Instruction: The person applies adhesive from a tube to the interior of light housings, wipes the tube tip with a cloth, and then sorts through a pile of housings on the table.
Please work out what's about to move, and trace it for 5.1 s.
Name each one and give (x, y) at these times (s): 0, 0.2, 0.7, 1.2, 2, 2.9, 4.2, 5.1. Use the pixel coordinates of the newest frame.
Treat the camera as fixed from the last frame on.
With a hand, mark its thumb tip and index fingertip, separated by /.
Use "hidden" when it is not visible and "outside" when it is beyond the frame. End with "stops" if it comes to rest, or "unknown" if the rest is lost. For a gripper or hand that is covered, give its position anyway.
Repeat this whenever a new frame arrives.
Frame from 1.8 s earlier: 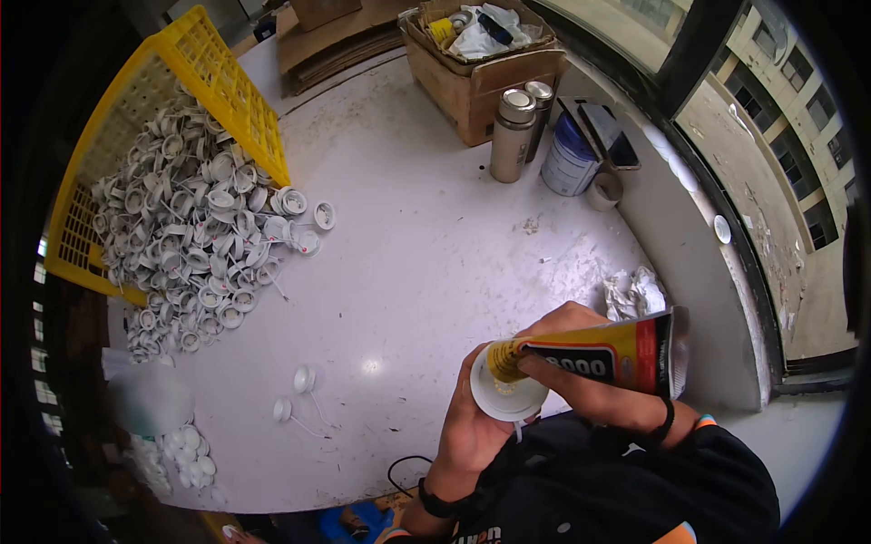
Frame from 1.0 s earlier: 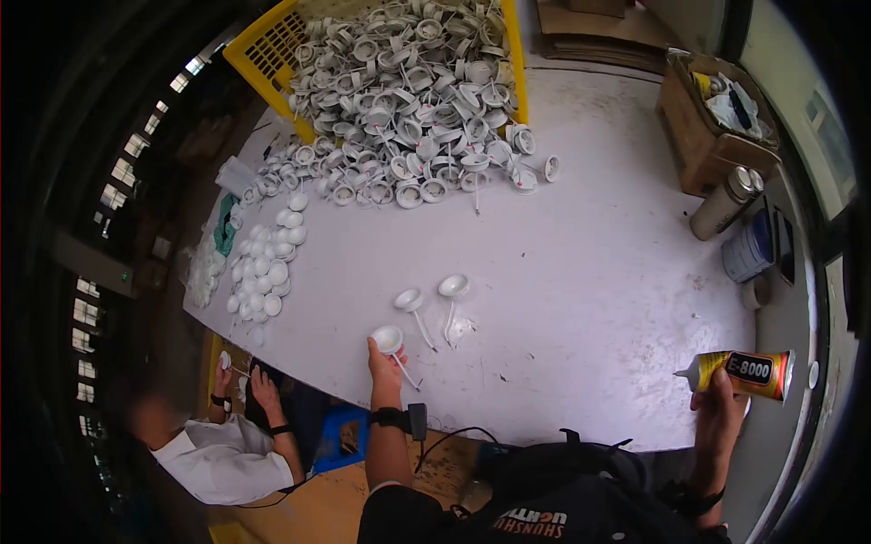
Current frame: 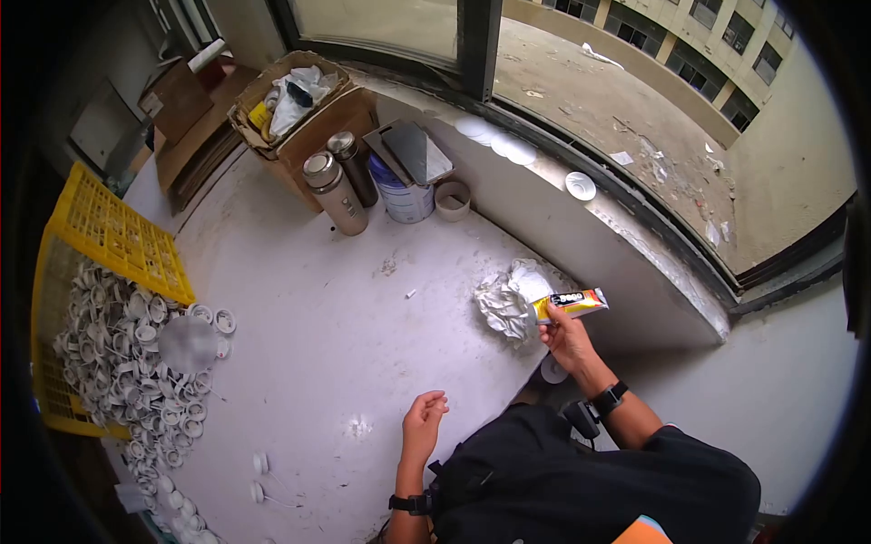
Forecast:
yellow E-8000 adhesive tube: (569, 305) (570, 293) (509, 274) (542, 275) hidden hidden hidden hidden
white light housing with wire: (257, 492) (257, 492) (257, 492) (257, 492) (264, 524) outside stops
white light housing with wire: (260, 464) (260, 464) (260, 464) (260, 464) (259, 472) outside stops
bunch of white light housings: (184, 514) (184, 514) (184, 514) (184, 514) (184, 514) (184, 514) (186, 536) (199, 516)
left hand: (440, 402)/(442, 395) (453, 376)/(453, 371) (445, 365)/(446, 359) (298, 500)/(300, 496) (282, 522)/(289, 524) outside outside (184, 514)/(185, 515)
right hand: (552, 305)/(547, 307) (555, 292)/(549, 295) (493, 280)/(493, 288) (533, 275)/(526, 285) (284, 492)/(289, 486) (157, 476)/(155, 468) (183, 518)/(175, 511) (192, 491)/(183, 489)

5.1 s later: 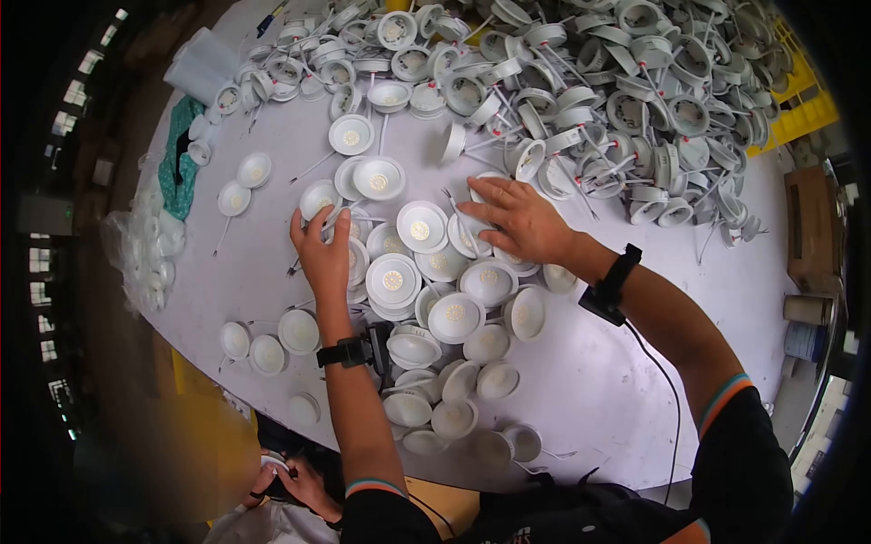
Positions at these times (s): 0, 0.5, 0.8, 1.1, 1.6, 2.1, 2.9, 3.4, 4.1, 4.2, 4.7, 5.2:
bunch of white light housings: (435, 286) (510, 283) (531, 300) (533, 332) (514, 314) (506, 312) (572, 332) (605, 336) (624, 339) (623, 355) stops
left hand: (346, 214)/(330, 209) (446, 223)/(419, 210) (457, 226)/(429, 217) (400, 298)/(385, 271) (449, 448)/(407, 440) (490, 416)/(451, 403) (537, 391)/(519, 372) (591, 380)/(585, 354) (366, 197)/(347, 179) (298, 170)/(260, 164) (284, 172)/(270, 166) (433, 202)/(429, 187)
right hand: (488, 234)/(469, 206) (592, 268)/(581, 242) (634, 281)/(629, 257) (640, 275)/(640, 245) (472, 228)/(454, 186) (454, 252)/(441, 224) (562, 279)/(548, 262) (630, 286)/(623, 266) (686, 270)/(684, 245) (686, 272)/(685, 247) (467, 167)/(446, 140) (476, 210)/(461, 178)

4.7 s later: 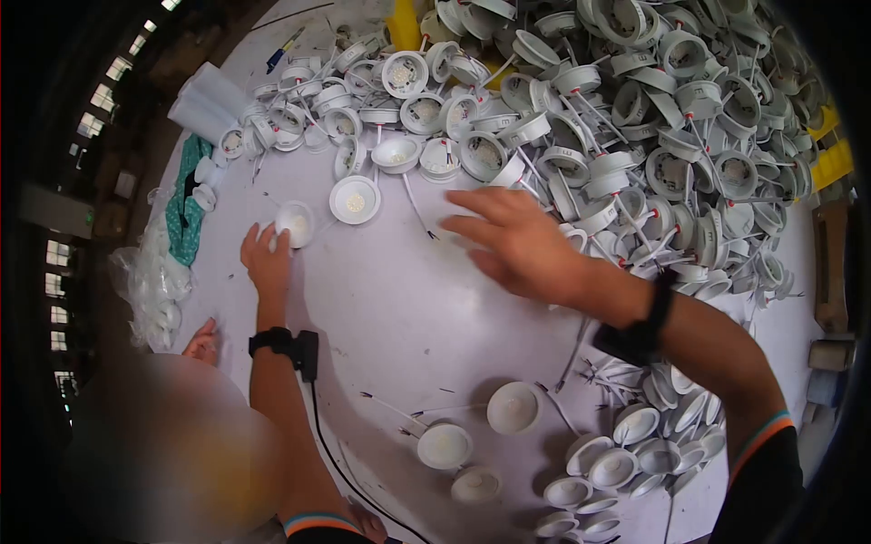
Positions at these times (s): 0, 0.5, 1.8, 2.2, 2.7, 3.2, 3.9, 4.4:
white light housing with wire: outside outside outside outside outside outside (413, 441) (413, 441)
white light housing with wire: (563, 541) (563, 541) (563, 541) (563, 541) (563, 541) outside (395, 485) (395, 485)
left hand: (286, 234)/(272, 225) (444, 288)/(440, 271) (619, 511)/(627, 495) outside outside outside (395, 509)/(391, 499) (523, 513)/(515, 492)
right hand: (483, 256)/(457, 225) (493, 298)/(476, 264) (715, 493)/(720, 486) outside outside outside outside (717, 530)/(717, 522)

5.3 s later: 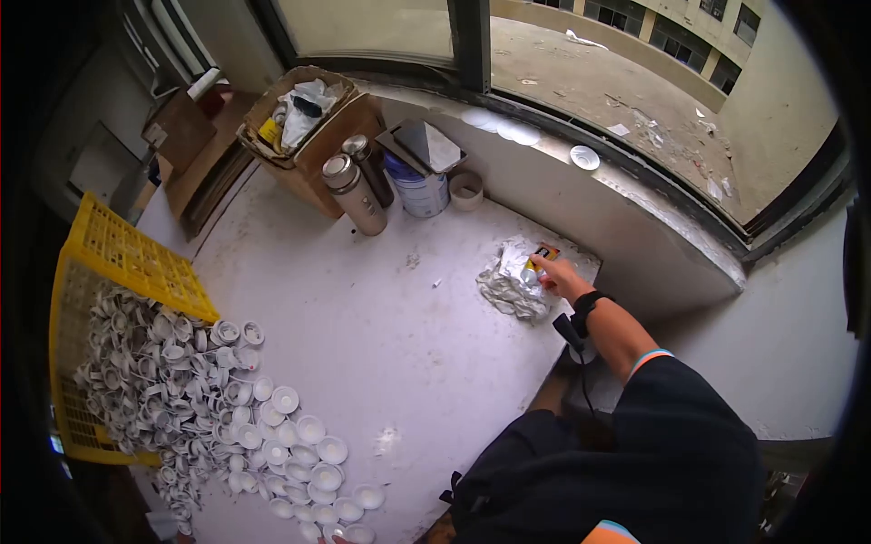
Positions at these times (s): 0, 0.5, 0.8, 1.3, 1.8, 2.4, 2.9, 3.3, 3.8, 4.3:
yellow E-8000 adhesive tube: (540, 258) (537, 264) (534, 257) (549, 240) stops
crumpled white cloth: (513, 284) (513, 284) (513, 284) (513, 284) (513, 284) (509, 263) (508, 271) (510, 277) (522, 288) (524, 289)
left hand: (332, 537)/(321, 538) (376, 468)/(373, 460) (441, 396)/(439, 389) (508, 299)/(505, 301) (519, 278)/(514, 285) (520, 276)/(519, 266) (506, 277)/(505, 278) (513, 280)/(509, 279) (514, 282)/(511, 286) (512, 286)/(512, 288)
right hand: (531, 257)/(541, 269) (536, 261)/(547, 273) (528, 257)/(538, 268) (543, 244)/(539, 251) (547, 243)/(542, 249) (547, 255)/(541, 262) (542, 246)/(539, 252) (537, 254)/(534, 258) (537, 255)/(533, 260) (538, 257)/(533, 252)

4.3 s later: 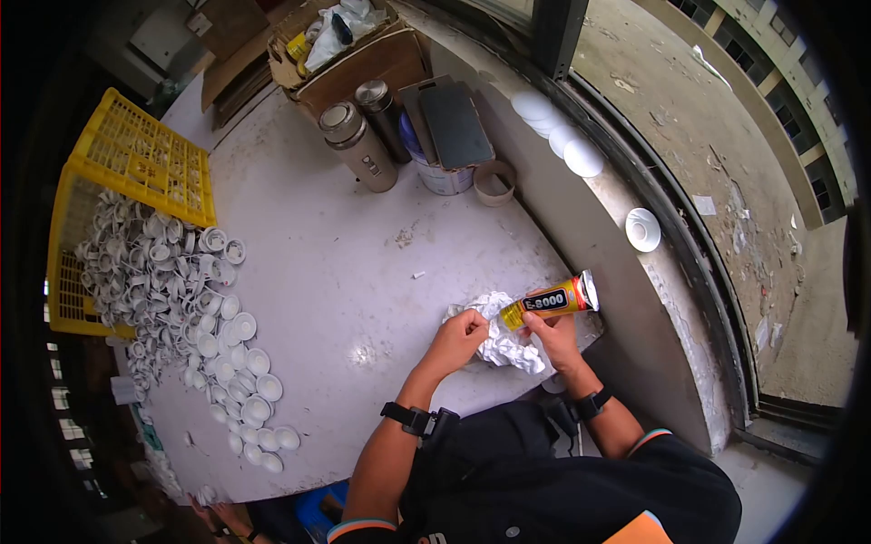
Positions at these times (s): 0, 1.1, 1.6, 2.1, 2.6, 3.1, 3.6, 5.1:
yellow E-8000 adhesive tube: (548, 301) (582, 315) (413, 402) (247, 442) (235, 446) (254, 435) (247, 433) (199, 495)
crumpled white cloth: (498, 335) (477, 314) (344, 400) stops
white light housing with wire: (236, 441) (236, 441) (236, 441) (236, 441) (236, 441) (246, 438) (223, 467) (218, 496)
left hand: (483, 329)/(483, 331) (468, 340)/(461, 317) (333, 400)/(326, 403) (239, 465)/(240, 464) (236, 441)/(233, 441) (245, 441)/(256, 449) (225, 465)/(228, 456) (207, 486)/(227, 484)
right hand: (526, 315)/(527, 302) (566, 324)/(563, 302) (408, 417)/(401, 370) (244, 448)/(242, 426) (232, 452)/(239, 442) (249, 445)/(256, 435) (242, 440)/(247, 427) (207, 493)/(193, 478)

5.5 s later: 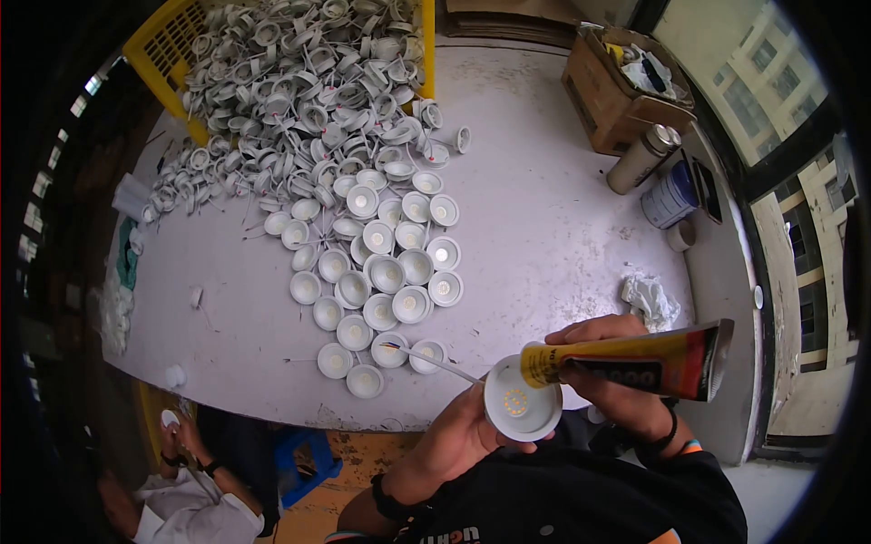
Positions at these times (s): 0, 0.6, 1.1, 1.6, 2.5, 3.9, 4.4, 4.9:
yellow E-8000 adhesive tube: (626, 363) (621, 372) (619, 396) (622, 360) (613, 310) (618, 320) (635, 336) (633, 364)
white light housing with wire: (523, 398) (511, 390) (511, 393) (532, 381) (426, 374) (241, 337) stops
white light housing with wire: (335, 360) (335, 360) (335, 360) (335, 360) (335, 360) (315, 368) (458, 396) (511, 402)
left hand: (474, 381)/(534, 375) (464, 379)/(523, 368) (484, 420)/(477, 348) (489, 416)/(483, 343) (376, 375)/(415, 340) (315, 367)/(323, 360) (413, 380)/(459, 352) (457, 390)/(508, 371)
right hand: (559, 380)/(581, 342) (562, 371)/(571, 351) (570, 396)/(575, 368) (554, 404)/(556, 369) (592, 323)/(576, 299) (598, 329)/(581, 316) (600, 361)/(595, 329) (565, 392)/(579, 349)

